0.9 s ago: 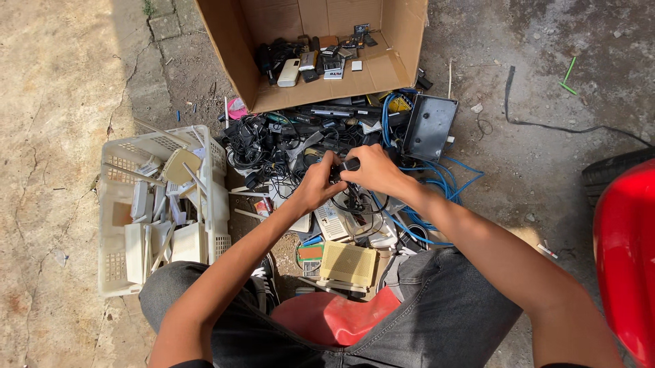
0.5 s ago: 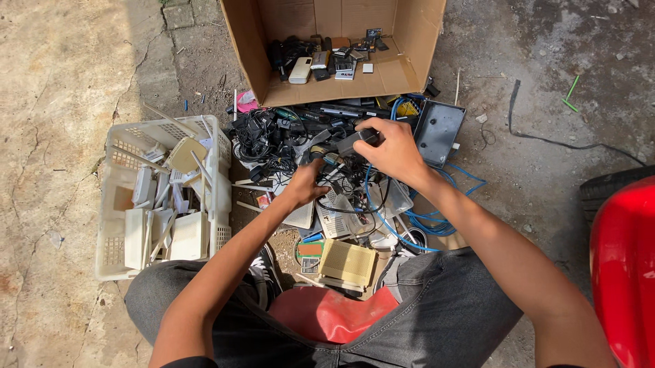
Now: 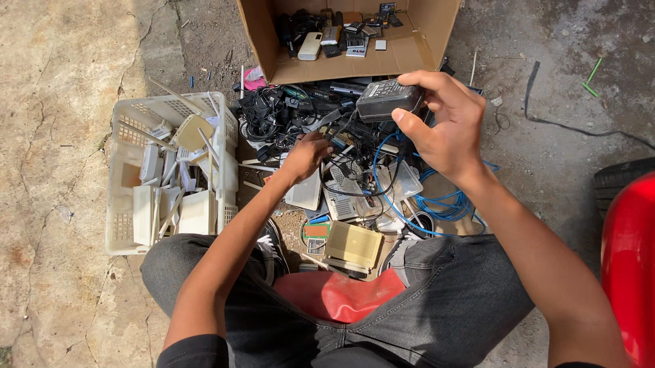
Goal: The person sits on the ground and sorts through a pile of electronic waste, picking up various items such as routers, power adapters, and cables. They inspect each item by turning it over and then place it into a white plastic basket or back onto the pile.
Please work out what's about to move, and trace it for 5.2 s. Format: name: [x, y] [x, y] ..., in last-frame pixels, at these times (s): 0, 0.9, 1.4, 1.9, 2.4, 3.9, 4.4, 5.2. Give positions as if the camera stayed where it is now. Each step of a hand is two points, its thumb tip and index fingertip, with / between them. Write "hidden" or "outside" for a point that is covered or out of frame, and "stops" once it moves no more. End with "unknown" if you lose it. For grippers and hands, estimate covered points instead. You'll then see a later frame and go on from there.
black power adapter with cord: [389, 100] [379, 112] [357, 85] [368, 75] [422, 53] [616, 31] [445, 67] [505, 44]
tangle of thin black cables: [346, 164] [340, 146] [325, 134] [335, 148] [322, 147] [316, 145] [315, 144] [319, 150]
left hand: [333, 150]/[331, 150] [323, 65]/[336, 80] [290, 43]/[310, 54] [349, 157]/[353, 128] [314, 116]/[305, 131] [322, 135]/[314, 120] [320, 111]/[311, 118] [304, 134]/[299, 74]
right hand: [391, 107]/[401, 81] [385, 122]/[359, 121] [337, 102]/[335, 101] [375, 72]/[362, 86] [434, 49]/[417, 63] [632, 48]/[626, 43] [452, 50]/[438, 65] [540, 25]/[508, 49]

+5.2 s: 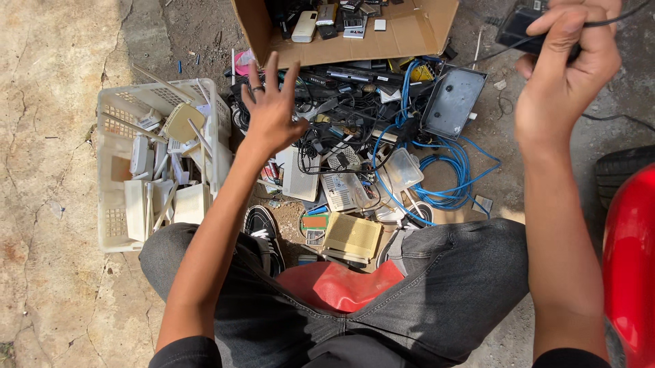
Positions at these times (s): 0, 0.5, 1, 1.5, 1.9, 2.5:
black power adapter with cord: [532, 31] outside [611, 53] outside [548, 48] [414, 89]
tangle of thin black cables: [319, 143] [347, 150] [327, 143] [316, 148] [308, 146] [325, 147]
left hand: [303, 126]/[296, 61] [338, 147]/[342, 151] [317, 135]/[317, 124] [297, 134]/[295, 135] [266, 148]/[274, 149] [333, 122]/[314, 139]
right hand: [577, 10]/[534, 36] outside outside/[624, 66] outside [597, 37]/[550, 62] [436, 79]/[411, 89]

